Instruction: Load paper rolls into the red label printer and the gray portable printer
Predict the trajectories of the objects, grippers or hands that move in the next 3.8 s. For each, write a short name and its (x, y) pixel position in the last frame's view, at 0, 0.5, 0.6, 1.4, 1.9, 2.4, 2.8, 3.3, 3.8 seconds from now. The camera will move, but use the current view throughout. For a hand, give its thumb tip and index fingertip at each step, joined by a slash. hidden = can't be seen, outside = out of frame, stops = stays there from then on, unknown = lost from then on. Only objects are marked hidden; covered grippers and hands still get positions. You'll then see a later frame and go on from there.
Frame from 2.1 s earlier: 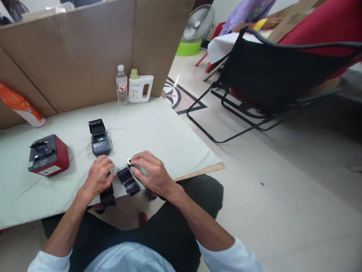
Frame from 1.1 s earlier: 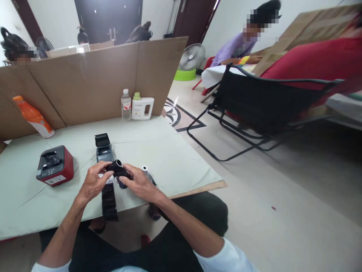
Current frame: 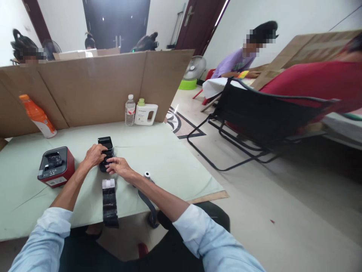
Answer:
gray portable printer: (107, 159) (107, 159) (106, 158) (106, 159) (106, 159) (107, 160) (107, 160) (106, 159) (126, 149)
left hand: (104, 154)/(109, 152) (100, 149)/(100, 142) (101, 148)/(97, 137) (101, 164)/(103, 154) (104, 169)/(102, 155) (104, 170)/(103, 156) (104, 171)/(102, 155) (103, 171)/(102, 153) (123, 162)/(123, 144)
right hand: (107, 166)/(106, 162) (106, 167)/(106, 163) (106, 168)/(106, 164) (110, 170)/(107, 167) (114, 170)/(109, 155) (114, 169)/(109, 156) (114, 168)/(111, 153) (112, 168)/(112, 160) (133, 159)/(130, 151)

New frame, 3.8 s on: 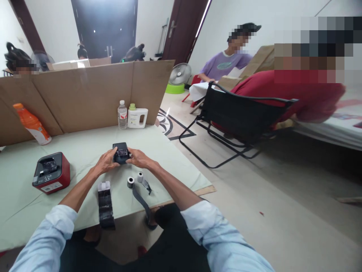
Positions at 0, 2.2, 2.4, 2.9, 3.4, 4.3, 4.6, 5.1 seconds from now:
gray portable printer: (120, 153) (130, 155) stops
red label printer: (51, 173) (82, 161) (95, 161) (100, 162) stops
left hand: (118, 165)/(118, 148) (78, 163)/(76, 157) (94, 161)/(91, 155) (94, 166)/(92, 155) (93, 173)/(92, 161) (93, 172)/(92, 167) stops
right hand: (127, 162)/(125, 154) (86, 175)/(85, 161) (101, 169)/(98, 159) (107, 171)/(104, 157) stops

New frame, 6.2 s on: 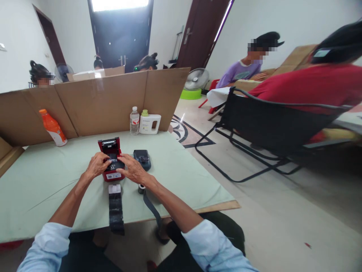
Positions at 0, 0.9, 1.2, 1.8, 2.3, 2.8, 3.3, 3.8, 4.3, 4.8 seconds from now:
thin black paper roll: (113, 159) (112, 160) (113, 159) (112, 158) (110, 158) (124, 158) (136, 162) (134, 164) (146, 181) (139, 183)
paper roll with long gray tail: (142, 189) (142, 189) (142, 189) (142, 189) (142, 189) (142, 189) (142, 189) (128, 188) stops
small white paper roll: (153, 182) (153, 182) (153, 182) (153, 182) (153, 182) (153, 182) (150, 181) (134, 184) stops
left hand: (110, 161)/(111, 161) (110, 160)/(112, 158) (110, 158)/(111, 159) (109, 160)/(112, 155) (109, 164)/(110, 159) (119, 157)/(123, 157) (133, 159)/(137, 160) (133, 164)/(136, 165) (145, 180)/(149, 185) (138, 185)/(144, 187)
right hand: (117, 170)/(115, 158) (116, 171)/(115, 161) (116, 172)/(115, 162) (117, 164)/(116, 151) (110, 150)/(110, 155) (150, 157)/(147, 158) (149, 186)/(146, 179) (133, 188)/(131, 184) (139, 201)/(135, 194) (145, 199)/(142, 192)

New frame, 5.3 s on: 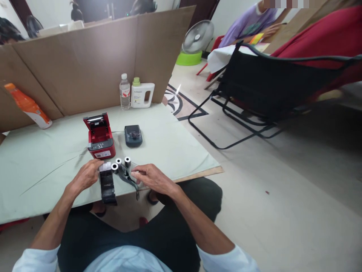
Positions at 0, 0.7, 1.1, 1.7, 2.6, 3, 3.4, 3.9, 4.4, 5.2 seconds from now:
white paper roll with wide black tail: (105, 167) (96, 168) (95, 170) (98, 169) (100, 170) (96, 176) (100, 173) (95, 178) (98, 176) (98, 185)
left hand: (97, 170)/(106, 164) (95, 171)/(98, 165) (96, 175)/(98, 165) (95, 166)/(102, 162) (108, 180)/(113, 148) (102, 171)/(124, 157) (103, 179)/(117, 155) (98, 174)/(116, 164) (104, 187)/(115, 159) (103, 195)/(112, 173)
right hand: (132, 173)/(132, 179) (118, 161)/(116, 158) (99, 171)/(97, 165) (107, 161)/(100, 162) (111, 162)/(107, 164) (105, 166)/(105, 163) (107, 167)/(106, 169) (102, 171)/(102, 169) (104, 173)/(106, 175) (102, 183)/(104, 181)

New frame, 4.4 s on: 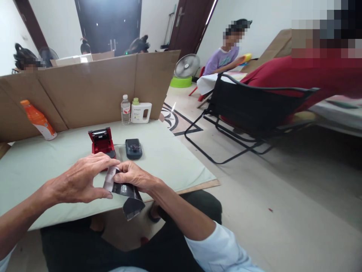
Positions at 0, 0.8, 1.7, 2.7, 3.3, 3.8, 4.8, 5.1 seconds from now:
white paper roll with wide black tail: (110, 179) (109, 188) (114, 192) (118, 185) (115, 190) (115, 182) (96, 149) (103, 145)
left hand: (112, 193)/(122, 167) (110, 201)/(119, 180) (109, 191)/(129, 183) (119, 198)/(130, 169) (116, 196)/(136, 181) (117, 195)/(130, 169) (94, 151)/(95, 148) (100, 148)/(101, 145)
right hand: (113, 179)/(113, 182) (111, 188)/(111, 188) (110, 188)/(111, 187) (121, 190)/(114, 186) (116, 194)/(114, 190) (117, 187)/(114, 185) (104, 172)/(102, 161) (107, 163)/(104, 160)

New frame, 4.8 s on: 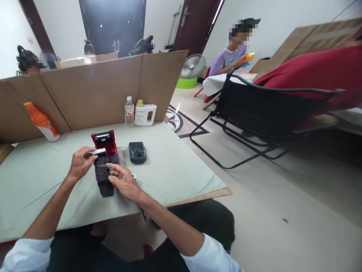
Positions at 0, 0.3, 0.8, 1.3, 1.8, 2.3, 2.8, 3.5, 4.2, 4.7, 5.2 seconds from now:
red label printer: (107, 153) (107, 153) (107, 153) (107, 153) (107, 153) (104, 159) (103, 158) (104, 156) (105, 157) (94, 161) (57, 170)
white paper roll with wide black tail: (99, 153) (105, 149) (106, 150) (106, 149) (106, 153) (105, 156) hidden hidden hidden hidden hidden
left hand: (96, 155)/(97, 151) (103, 151)/(104, 148) (103, 151)/(105, 148) (103, 151)/(104, 147) (95, 147)/(93, 142) (94, 151)/(94, 141) (96, 164)/(97, 152) (99, 169)/(99, 156) (101, 171)/(98, 155) (95, 173)/(91, 156) (63, 183)/(58, 167)
right hand: (106, 178)/(104, 165) (110, 168)/(107, 165) (110, 167)/(108, 164) (112, 167)/(109, 164) (112, 170)/(110, 165) (115, 172)/(112, 169) (123, 164)/(118, 151) (119, 168)/(114, 153) (117, 169)/(115, 152) (110, 171)/(104, 160) (79, 178)/(77, 171)

